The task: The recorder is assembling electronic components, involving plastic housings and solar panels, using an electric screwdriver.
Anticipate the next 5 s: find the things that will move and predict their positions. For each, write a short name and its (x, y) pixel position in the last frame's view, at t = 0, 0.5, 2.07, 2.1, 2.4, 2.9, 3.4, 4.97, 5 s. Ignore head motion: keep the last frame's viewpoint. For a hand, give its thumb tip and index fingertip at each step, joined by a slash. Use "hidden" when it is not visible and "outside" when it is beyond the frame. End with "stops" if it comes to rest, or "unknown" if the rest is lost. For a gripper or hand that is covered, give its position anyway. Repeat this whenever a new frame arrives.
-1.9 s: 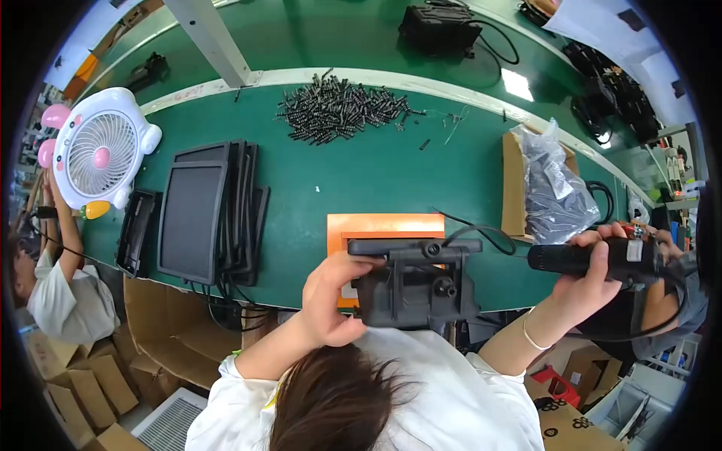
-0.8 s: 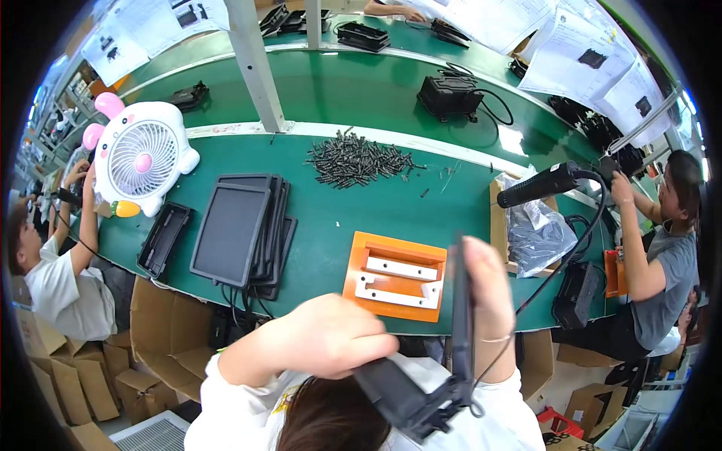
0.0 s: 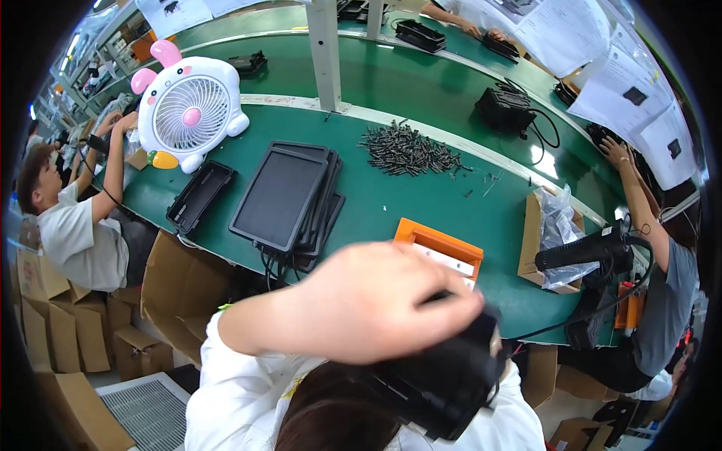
black housing with attached solar panel: (438, 372) (441, 64) (454, 84) stops
black plastic housing: (201, 196) (201, 196) (193, 185) (187, 180) (248, 268) (494, 286) (467, 272) (472, 274) (472, 274)
black solar panel with cable: (279, 198) (279, 198) (465, 239) (465, 239) (468, 236) (468, 236) (470, 244) (451, 257) (451, 257)
left hand: (431, 318)/(473, 294) (247, 240)/(240, 247) (186, 207)/(181, 193) (181, 202)/(176, 189) (221, 276)/(165, 240) (419, 236)/(434, 223) (446, 224)/(454, 231) (447, 172)/(444, 170) (449, 170)/(447, 168)
right hand: (485, 250)/(419, 233) (466, 85)/(442, 83) (512, 279)/(536, 247) (533, 278)/(543, 249) (447, 410)/(454, 268) (501, 298)/(532, 270) (492, 287)/(509, 253) (476, 197)/(476, 191) (479, 196)/(479, 189)

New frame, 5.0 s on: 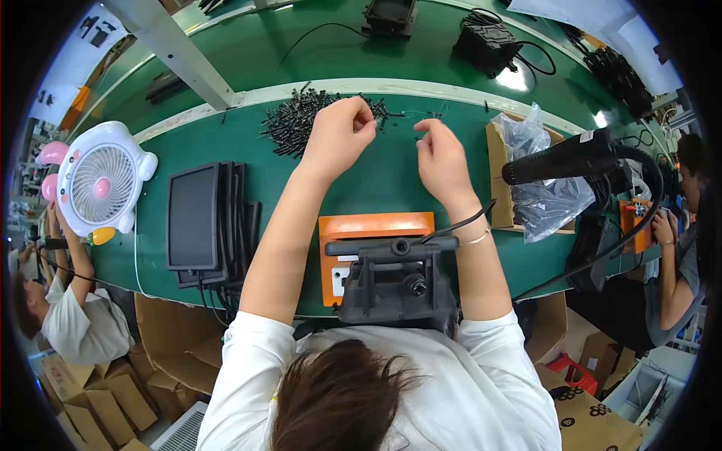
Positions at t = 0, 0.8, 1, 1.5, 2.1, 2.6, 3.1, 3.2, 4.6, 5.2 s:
black electric screwdriver: (562, 158) (562, 158) (562, 158) (562, 158) (562, 158) (562, 158) (627, 185) (602, 186) (598, 187) (603, 161)
black plastic housing: (397, 288) (397, 288) (397, 288) (397, 288) (397, 288) (406, 287) (406, 282) (402, 285) (407, 279) (399, 266)
black solar panel with cable: (390, 246) (390, 246) (390, 246) (390, 246) (390, 246) hidden hidden hidden hidden (391, 206)
left hand: (372, 125)/(368, 124) (359, 146)/(356, 140) (358, 144)/(358, 138) (399, 252)/(408, 242) (398, 244)/(407, 200) (384, 258)/(418, 239) (392, 259)/(415, 195) (390, 262)/(411, 198) (413, 248)/(415, 185) (403, 227)/(402, 175)
right hand: (421, 143)/(418, 135) (393, 159)/(375, 141) (394, 156)/(380, 143) (473, 166)/(472, 144) (428, 241)/(424, 235) (551, 229)/(574, 197) unknown

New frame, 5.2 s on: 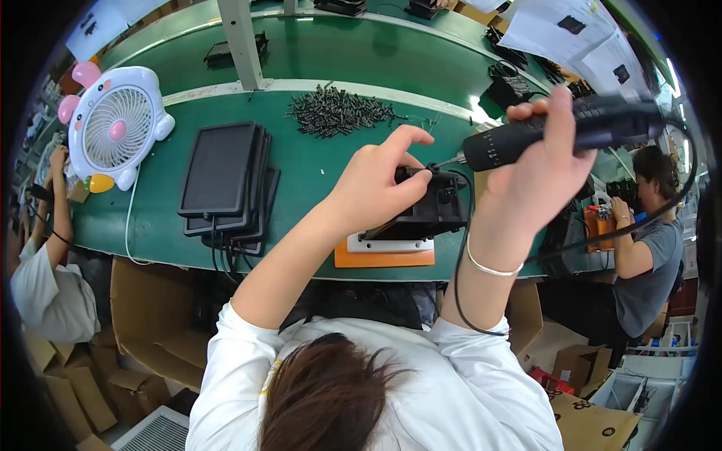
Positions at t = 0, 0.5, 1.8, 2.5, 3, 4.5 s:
black electric screwdriver: (558, 131) (541, 181) (531, 142) stops
black plastic housing: (423, 206) (417, 209) (353, 209) (389, 37) stops
black solar panel with cable: (404, 178) (401, 182) (347, 156) hidden hidden hidden
black solar panel with cable: (217, 169) (217, 169) (217, 169) (216, 175) (418, 190) (420, 171)
black plastic housing: (235, 52) (235, 52) (235, 52) (235, 52) (235, 52) (384, 250)
left hand: (424, 181)/(424, 144) (381, 226)/(388, 202) (315, 192)/(320, 171) (218, 236)/(213, 247) (293, 55)/(290, 65) (370, 221)/(380, 193)
right hand: (561, 90)/(571, 101) (540, 189)/(576, 195) (422, 233)/(389, 146) (326, 76)/(322, 50) (472, 184)/(483, 167) (398, 256)/(392, 218)

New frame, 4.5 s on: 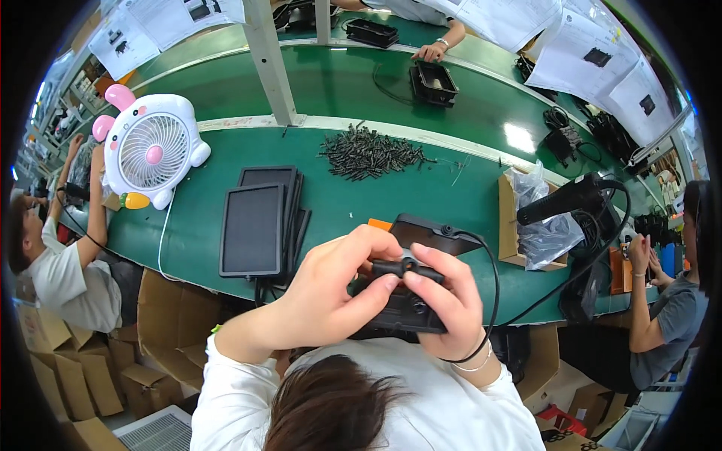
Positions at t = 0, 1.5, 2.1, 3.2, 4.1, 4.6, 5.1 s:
black solar panel with cable: (434, 235) (437, 256) (440, 251) (442, 253) (442, 253) (439, 237) hidden
black plastic housing: (397, 302) (431, 281) (426, 265) (424, 266) (430, 272) (432, 260) (432, 247)
left hand: (385, 279)/(394, 255) (399, 254)/(413, 246) (404, 259)/(418, 250) (405, 262)/(418, 251) (406, 261)/(418, 248) (416, 243)/(421, 235) (446, 236)/(450, 219)
right hand: (412, 306)/(405, 277) (454, 326)/(478, 287) (462, 299)/(468, 268) (465, 300)/(467, 268) (466, 295)/(466, 264) (470, 272)/(473, 237) (472, 269)/(478, 228)

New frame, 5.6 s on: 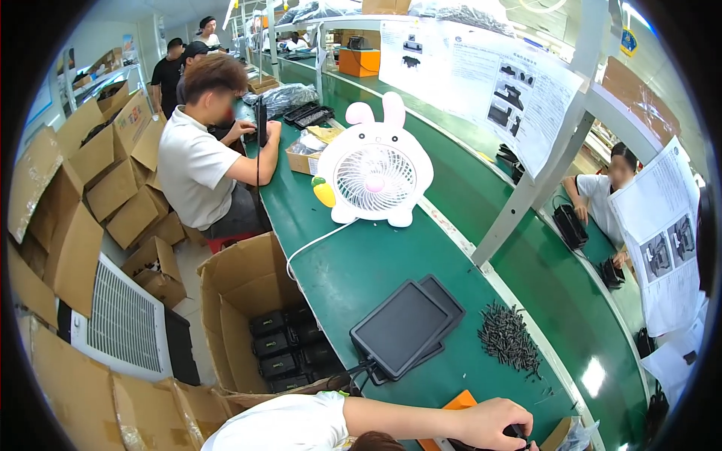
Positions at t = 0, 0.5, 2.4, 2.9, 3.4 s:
black solar panel with cable: hidden hidden (511, 447) (495, 434) (495, 434)
black plastic housing: (510, 440) outside outside outside outside
left hand: (519, 443)/(520, 434) (517, 446)/(516, 435) outside/(506, 441) (505, 378)/(506, 378) (486, 336)/(489, 334)
right hand: outside/(529, 445) outside/(528, 449) outside outside outside

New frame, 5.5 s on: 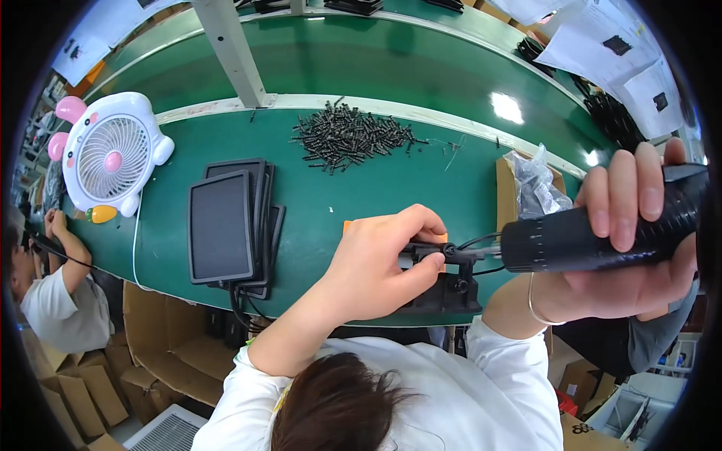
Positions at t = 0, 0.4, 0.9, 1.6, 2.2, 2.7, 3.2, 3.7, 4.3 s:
black electric screwdriver: (604, 235) (589, 237) (589, 223) (619, 190) (625, 270) (589, 268) stops
black solar panel with cable: (434, 248) (432, 250) (436, 246) hidden hidden (401, 228) (456, 313) hidden hidden
black plastic housing: (442, 286) (447, 288) (455, 284) (448, 259) (414, 229) (385, 243) (328, 338) (345, 386) (372, 34)
left hand: (430, 258)/(435, 235) (430, 261)/(433, 238) (438, 254)/(442, 231) (439, 241)/(449, 208) (412, 216)/(423, 180) (386, 269)/(389, 249) (308, 343)/(324, 339) (352, 407)/(366, 415) (175, 277)/(168, 252)
right hand: (694, 283)/(674, 144) (687, 294)/(665, 142) (684, 257)/(644, 127) (621, 164)/(605, 137) (622, 222)/(633, 217) (555, 278)/(568, 273) (511, 275)/(494, 270) (354, 318)/(311, 268) (356, 41)/(336, 57)

